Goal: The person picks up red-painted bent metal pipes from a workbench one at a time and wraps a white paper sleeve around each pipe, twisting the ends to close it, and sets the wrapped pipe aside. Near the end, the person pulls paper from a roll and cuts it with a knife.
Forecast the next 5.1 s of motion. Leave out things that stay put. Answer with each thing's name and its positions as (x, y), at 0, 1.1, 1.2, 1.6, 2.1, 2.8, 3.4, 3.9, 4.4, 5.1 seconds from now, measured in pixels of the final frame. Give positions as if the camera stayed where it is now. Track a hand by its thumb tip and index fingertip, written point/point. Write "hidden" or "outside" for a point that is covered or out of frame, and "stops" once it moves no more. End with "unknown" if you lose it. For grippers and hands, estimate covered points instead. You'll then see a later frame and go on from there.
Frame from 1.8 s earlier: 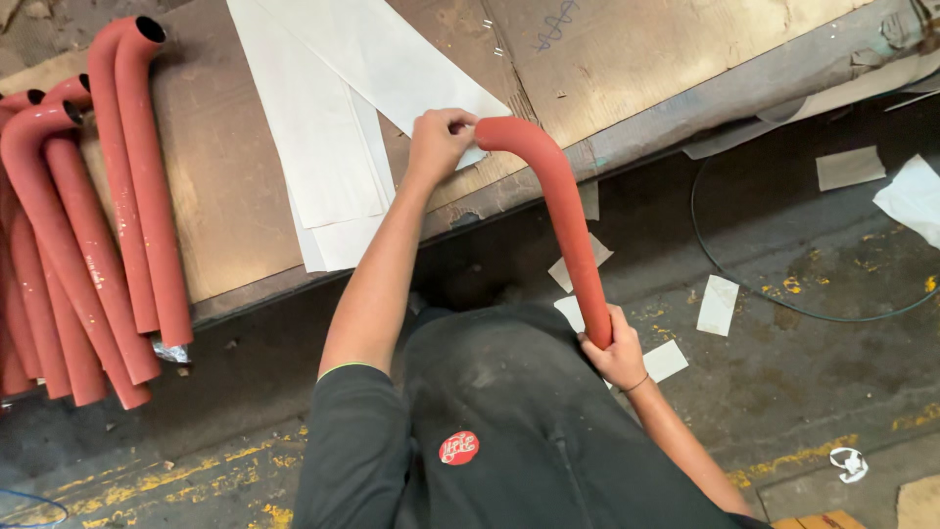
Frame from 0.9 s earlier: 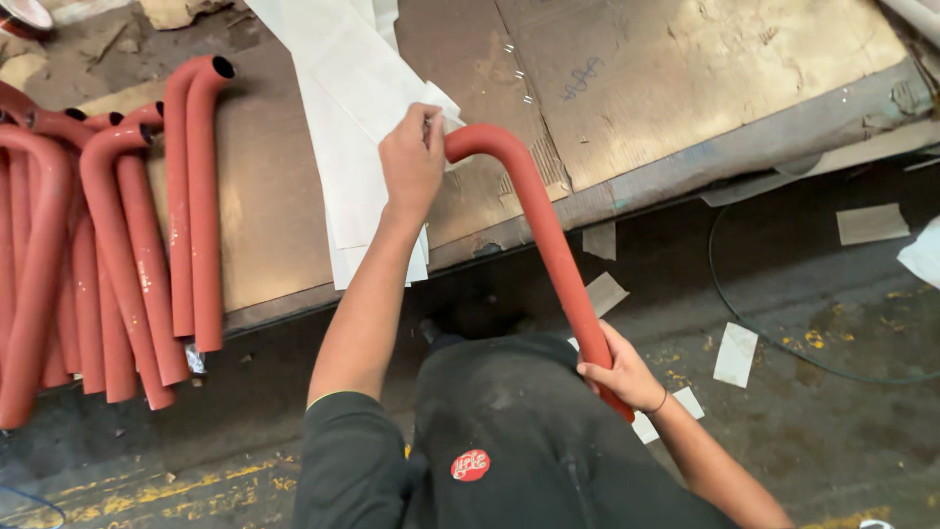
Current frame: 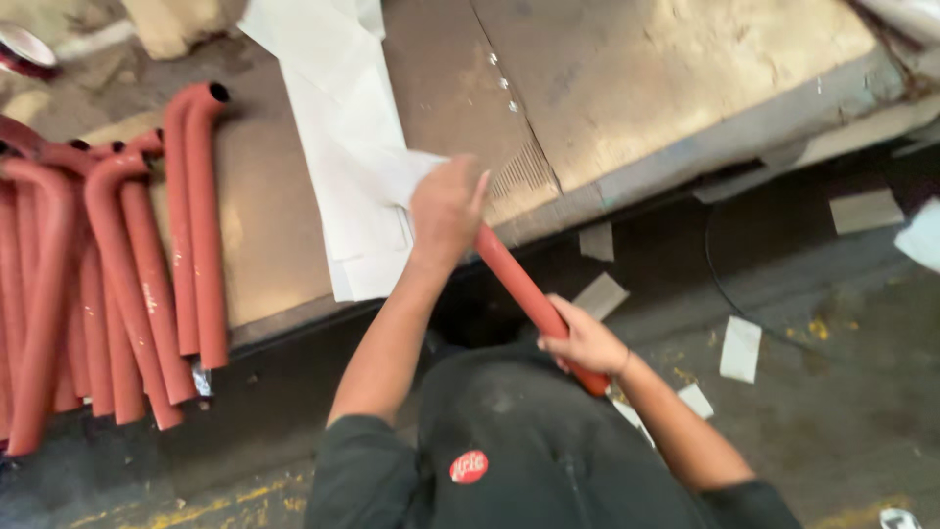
red bent metal pipe: (507, 269) (512, 212) (514, 203) (481, 271) (444, 253) (430, 196) (431, 166) (425, 151) (437, 136) (431, 146)
white paper sleeve: (345, 96) (478, 159) (483, 163) (405, 207) (388, 217) (391, 161) (411, 139) (411, 126) (423, 117) (413, 122)
left hand: (488, 176)/(479, 159) (583, 318)/(586, 296) (536, 269)/(524, 243) (449, 259)/(476, 228) (426, 229)/(450, 234) (401, 151)/(376, 145) (511, 271)/(539, 234) (526, 244)/(523, 229) (549, 203)/(549, 188) (542, 212)/(542, 191)
right hand: (540, 344)/(535, 316) (569, 280)/(553, 273) (566, 294)/(553, 277) (612, 361)/(582, 339) (590, 330)/(572, 322) (533, 290)/(525, 295) (542, 289)/(543, 271) (535, 252)/(564, 217) (552, 194)/(563, 181) (532, 190)/(544, 169)

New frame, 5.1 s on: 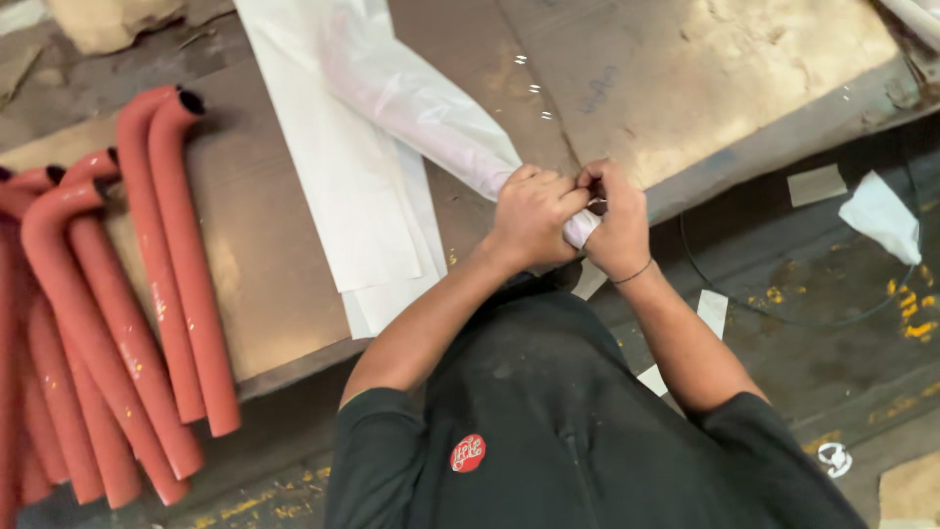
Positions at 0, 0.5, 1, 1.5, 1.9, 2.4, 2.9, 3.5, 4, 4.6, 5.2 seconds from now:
red bent metal pipe: (448, 147) (459, 202) (372, 196) (359, 227) (519, 231) (673, 185) (689, 137) (803, 129) (726, 10) outside hidden
white paper sleeve: (426, 118) (439, 173) (350, 185) (331, 217) (506, 213) (673, 185) (689, 137) (803, 129) (726, 10) outside hidden
left hand: (580, 229)/(584, 207) (448, 186)/(453, 178) (259, 159)/(215, 116) (334, 189)/(298, 158) (473, 180)/(479, 87) (612, 174)/(734, 120) (633, 108)/(719, 24) (831, 164)/outside outside (408, 271)/(337, 242) (468, 286)/(420, 241)
right hand: (567, 202)/(583, 180) (574, 281)/(562, 252) (617, 205)/(619, 151) (394, 259)/(341, 218) (514, 196)/(532, 170) (772, 199)/(811, 137) (716, 189)/(761, 92) (761, 237)/(777, 203) (673, 172)/(671, 136) outside (309, 311)/(298, 297)

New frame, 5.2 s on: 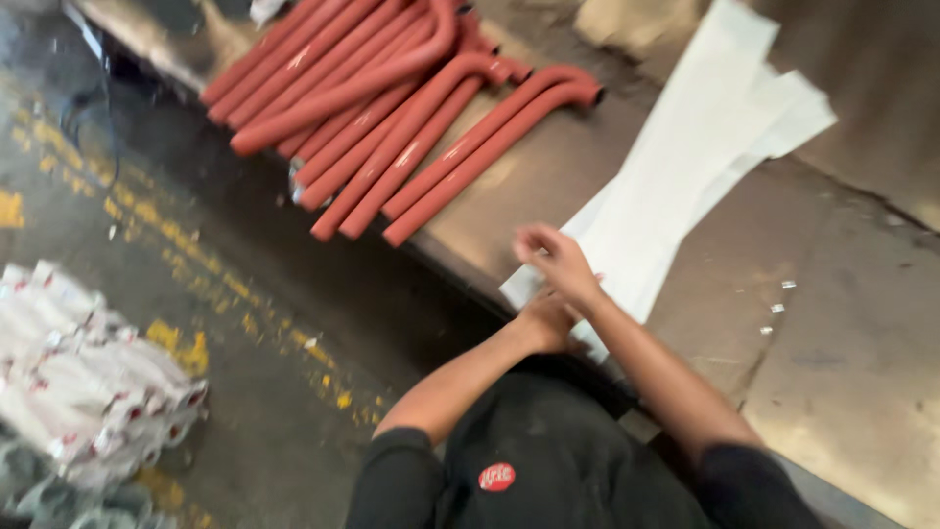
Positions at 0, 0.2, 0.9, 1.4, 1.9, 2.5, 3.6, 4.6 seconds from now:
red bent metal pipe: (482, 159) (482, 159) (488, 151) (500, 175) (725, 298) (711, 525) (750, 404) (675, 366)
white paper sleeve: (668, 169) (664, 177) (672, 212) (674, 203) (678, 214) (720, 210) (795, 311) (686, 279)
left hand: (586, 355)/(595, 297) (594, 341)/(613, 304) (600, 359)/(626, 334) (602, 336)/(623, 325) (635, 340)/(620, 325) (707, 350)/(721, 344) (740, 458)/(753, 459) (719, 302)/(713, 304)
right hand: (517, 250)/(516, 237) (428, 196)/(427, 209) (461, 163)/(451, 165) (404, 200)/(439, 205) (676, 445)/(693, 408) outside outside/(749, 499) (701, 517)/(686, 471)

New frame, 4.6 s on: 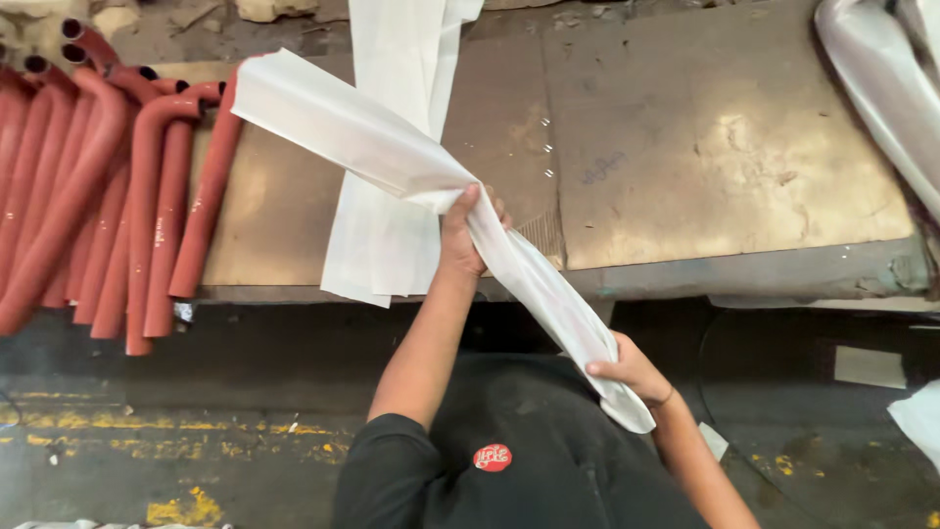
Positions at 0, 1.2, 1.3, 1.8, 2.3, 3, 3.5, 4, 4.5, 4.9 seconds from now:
red bent metal pipe: (507, 257) (453, 196) (442, 186) (441, 201) (439, 198) (439, 186) (425, 182) (427, 192) (418, 192) (418, 192)
white paper sleeve: (448, 184) (385, 130) (372, 113) (362, 159) (401, 171) (415, 163) (409, 163) (407, 174) stops
left hand: (476, 187)/(483, 189) (416, 139)/(429, 155) (400, 119)/(414, 136) (403, 160)/(402, 162) (516, 281)/(508, 233) (536, 268)/(544, 254) (542, 274)/(540, 255) (539, 284)/(551, 261) (538, 281)/(539, 262) (536, 292)/(549, 267)
right hand: (588, 365)/(571, 334) (578, 314)/(593, 270) (560, 288)/(568, 266) (552, 312)/(591, 241) (561, 272)/(570, 261) (564, 285)/(570, 268) (566, 286)/(554, 268) (537, 260)/(544, 235) (553, 280)/(558, 270) (526, 266)/(541, 238)

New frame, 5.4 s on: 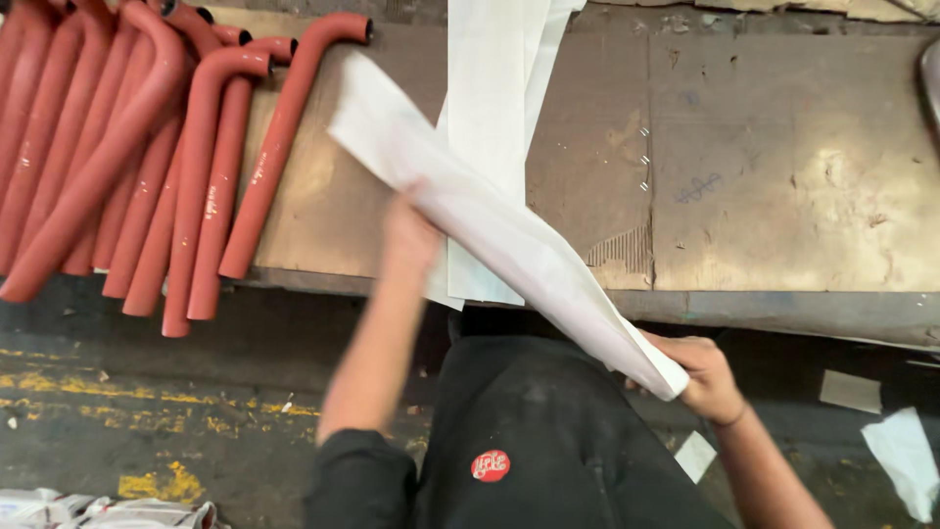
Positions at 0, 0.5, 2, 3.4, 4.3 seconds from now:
red bent metal pipe: (521, 264) (491, 195) (599, 265) hidden hidden
white paper sleeve: (499, 235) (471, 164) (599, 265) hidden hidden
white paper sleeve: hidden hidden hidden (488, 133) (437, 122)
stack of white paper sleeves: (488, 118) (488, 118) (488, 118) (488, 118) (390, 132)
left hand: (418, 177)/(433, 165) (454, 168)/(439, 117) (578, 299)/(595, 303) (498, 317)/(507, 247) (442, 305)/(454, 276)
right hand: (656, 365)/(637, 331) (691, 235)/(700, 199) (614, 348)/(619, 300) (578, 225)/(591, 201) (427, 127)/(441, 102)

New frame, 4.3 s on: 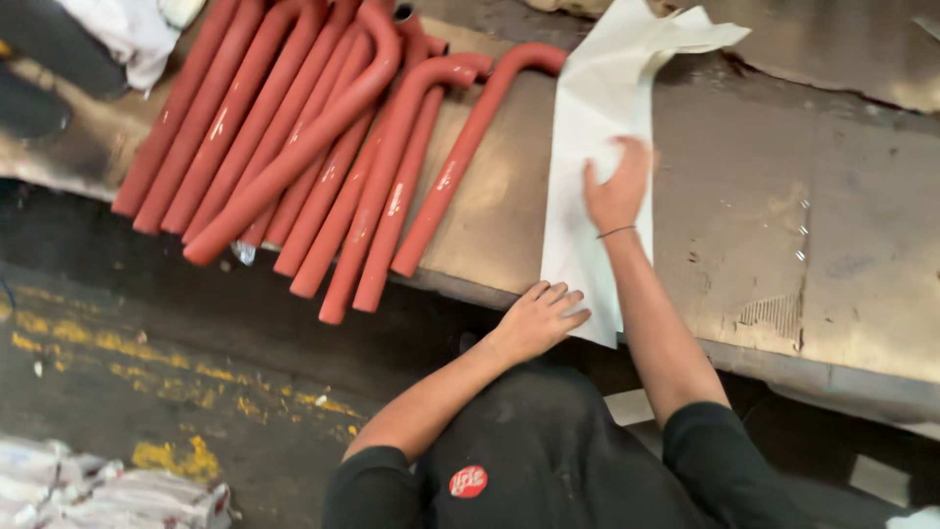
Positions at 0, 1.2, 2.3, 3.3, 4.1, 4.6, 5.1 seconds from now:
red bent metal pipe: (457, 154) (544, 139) (696, 392) (658, 280) (602, 248) (598, 226) (604, 253)
white paper sleeve: (605, 162) (606, 171) (672, 183) (652, 229) (574, 190) (595, 208) (601, 214)
stack of white paper sleeves: (595, 169) (668, 209) stops
left hand: (566, 335)/(588, 310) (567, 304)/(575, 287) (698, 305)/(724, 290) (643, 385)/(635, 368) (643, 261)/(630, 245) (640, 253)/(584, 222) (594, 379)/(662, 332)
right hand: (589, 164)/(611, 144) (532, 236)/(529, 222) (669, 479)/(675, 460) (659, 389)/(636, 367) (664, 431)/(655, 413) (620, 384)/(591, 371) (628, 412)/(611, 402)

